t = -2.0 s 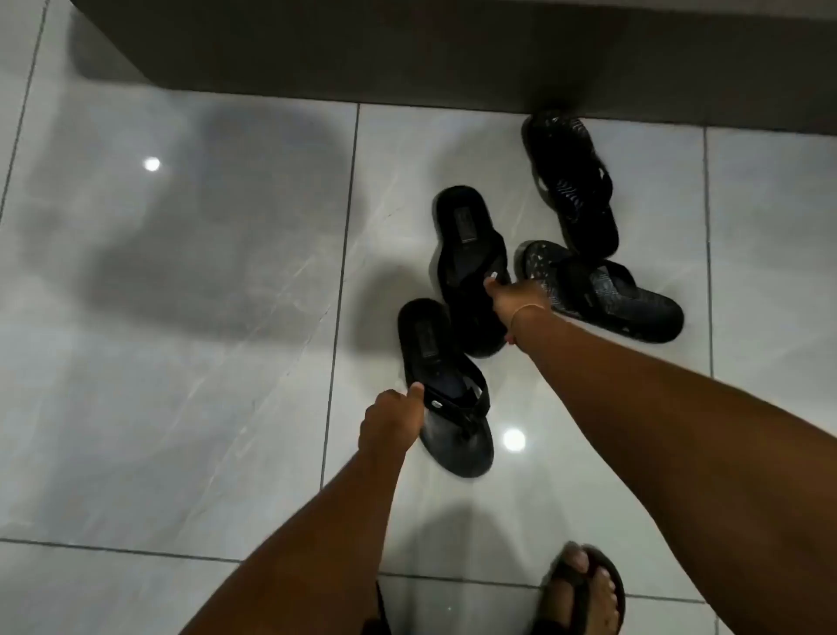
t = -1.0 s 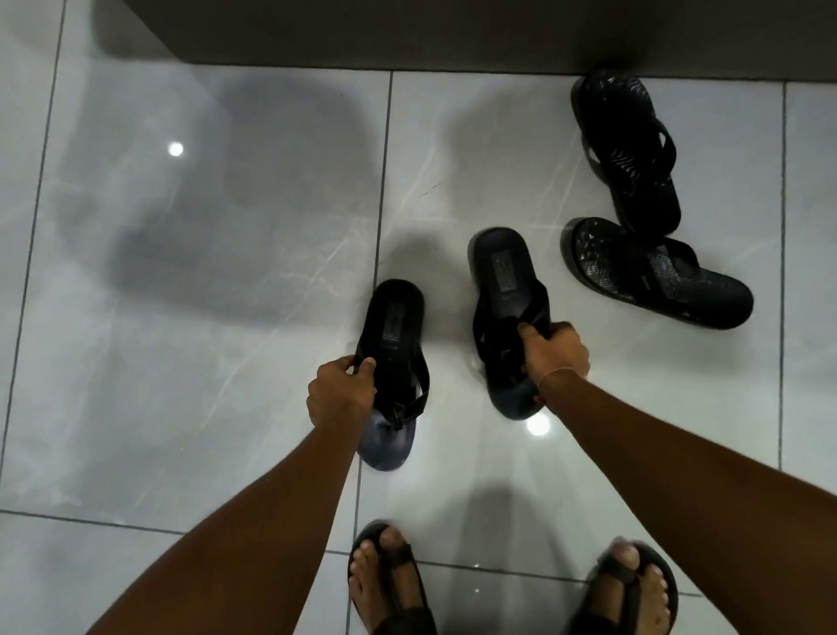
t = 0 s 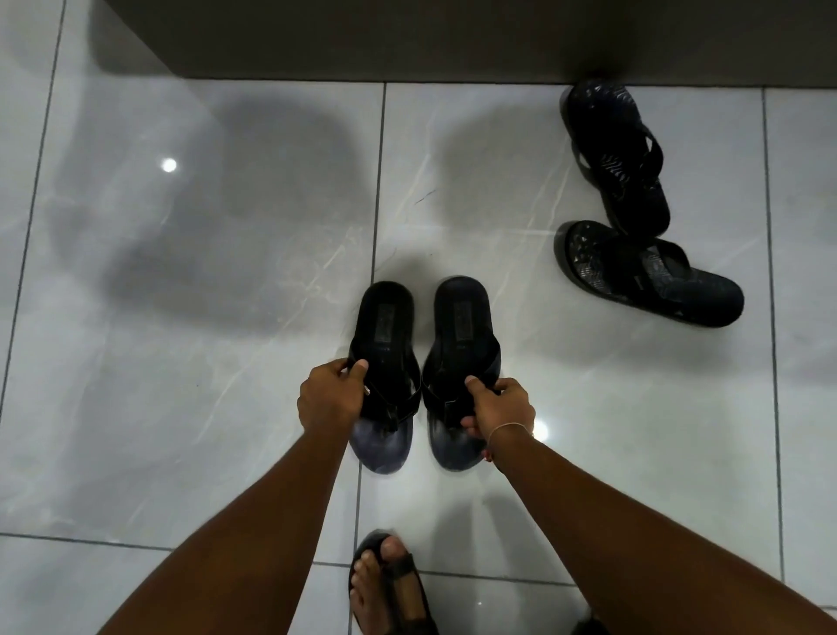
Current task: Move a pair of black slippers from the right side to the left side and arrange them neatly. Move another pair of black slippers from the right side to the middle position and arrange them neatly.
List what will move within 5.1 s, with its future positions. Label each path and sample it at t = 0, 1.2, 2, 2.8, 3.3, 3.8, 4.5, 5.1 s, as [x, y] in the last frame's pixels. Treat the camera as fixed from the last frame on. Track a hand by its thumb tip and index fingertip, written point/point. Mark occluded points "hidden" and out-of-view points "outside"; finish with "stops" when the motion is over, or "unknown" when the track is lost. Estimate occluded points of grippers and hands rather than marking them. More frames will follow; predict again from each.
patterned black flip-flop: [616, 158] [622, 159] [686, 239] [701, 226] [658, 264] [672, 340] [727, 368] [664, 363]
patterned black flip-flop: [651, 274] [657, 272] [639, 311] [673, 321] [688, 331] [735, 358] [779, 380] [726, 374]
left hand: [361, 358]/[354, 364] [660, 263]/[626, 271] [635, 307]/[599, 317] [680, 241]/[681, 217] [653, 286]/[633, 278] [673, 367]/[650, 354] [713, 410]/[677, 379] [673, 357]/[632, 338]
right hand: [471, 375]/[484, 385] [645, 217]/[667, 204] [753, 244]/[773, 257] [702, 336]/[691, 360] [725, 330]/[720, 336] [772, 346]/[764, 350] outside [759, 367]/[757, 364]

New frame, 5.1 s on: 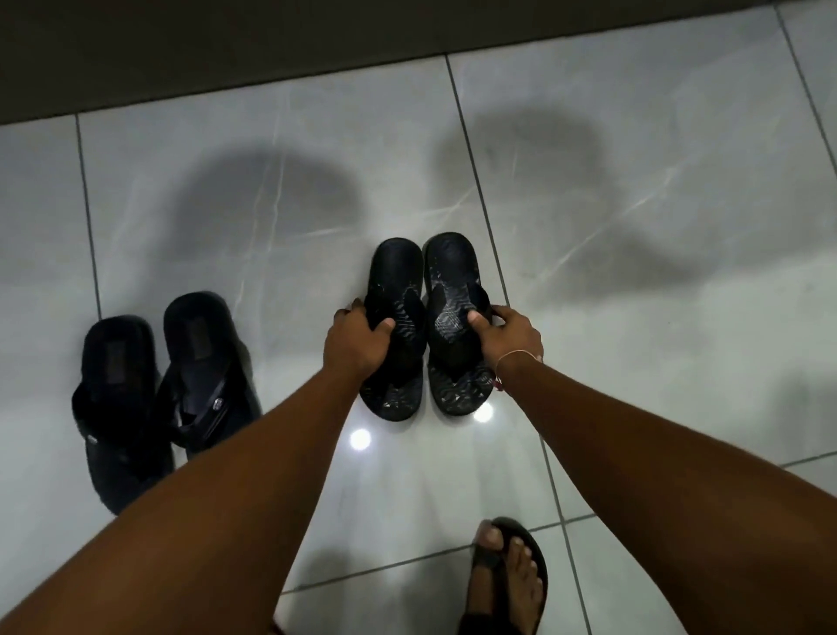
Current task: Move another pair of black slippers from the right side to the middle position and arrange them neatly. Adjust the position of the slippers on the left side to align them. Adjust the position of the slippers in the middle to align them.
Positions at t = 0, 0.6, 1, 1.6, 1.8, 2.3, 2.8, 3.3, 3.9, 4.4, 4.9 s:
plain black flip-flop: [123, 412] [123, 412] [123, 412] [123, 412] [126, 415] [157, 413] [45, 437] [23, 444] [8, 441] stops
plain black flip-flop: [209, 380] [209, 380] [209, 380] [209, 380] [209, 380] [207, 393] [88, 424] [72, 428] stops
patterned black flip-flop: [394, 329] [437, 346] [437, 350] [433, 350] [433, 350] [433, 350] [433, 350] [433, 350] [433, 350] [434, 352] [500, 330]
patterned black flip-flop: [456, 323] [496, 335] [495, 337] [503, 332] [503, 332] [503, 332] [503, 332] [503, 332] [503, 332] [496, 337] [555, 315]
left hand: [393, 321]/[369, 312] [420, 338]/[413, 337] [420, 344]/[413, 342] [252, 363]/[254, 346] [76, 405]/[63, 388] [90, 429]/[89, 429] outside outside [166, 511]/[175, 491] [420, 370]/[392, 352] [498, 349]/[482, 338]
right hand: [472, 310]/[486, 307] [512, 319]/[521, 315] [510, 322]/[520, 316] [433, 343]/[457, 333] [289, 369]/[318, 358] [196, 393]/[220, 378] [92, 433]/[99, 414] [76, 442]/[89, 417] [375, 404]/[395, 376] [498, 357]/[524, 319] [565, 334]/[589, 297]

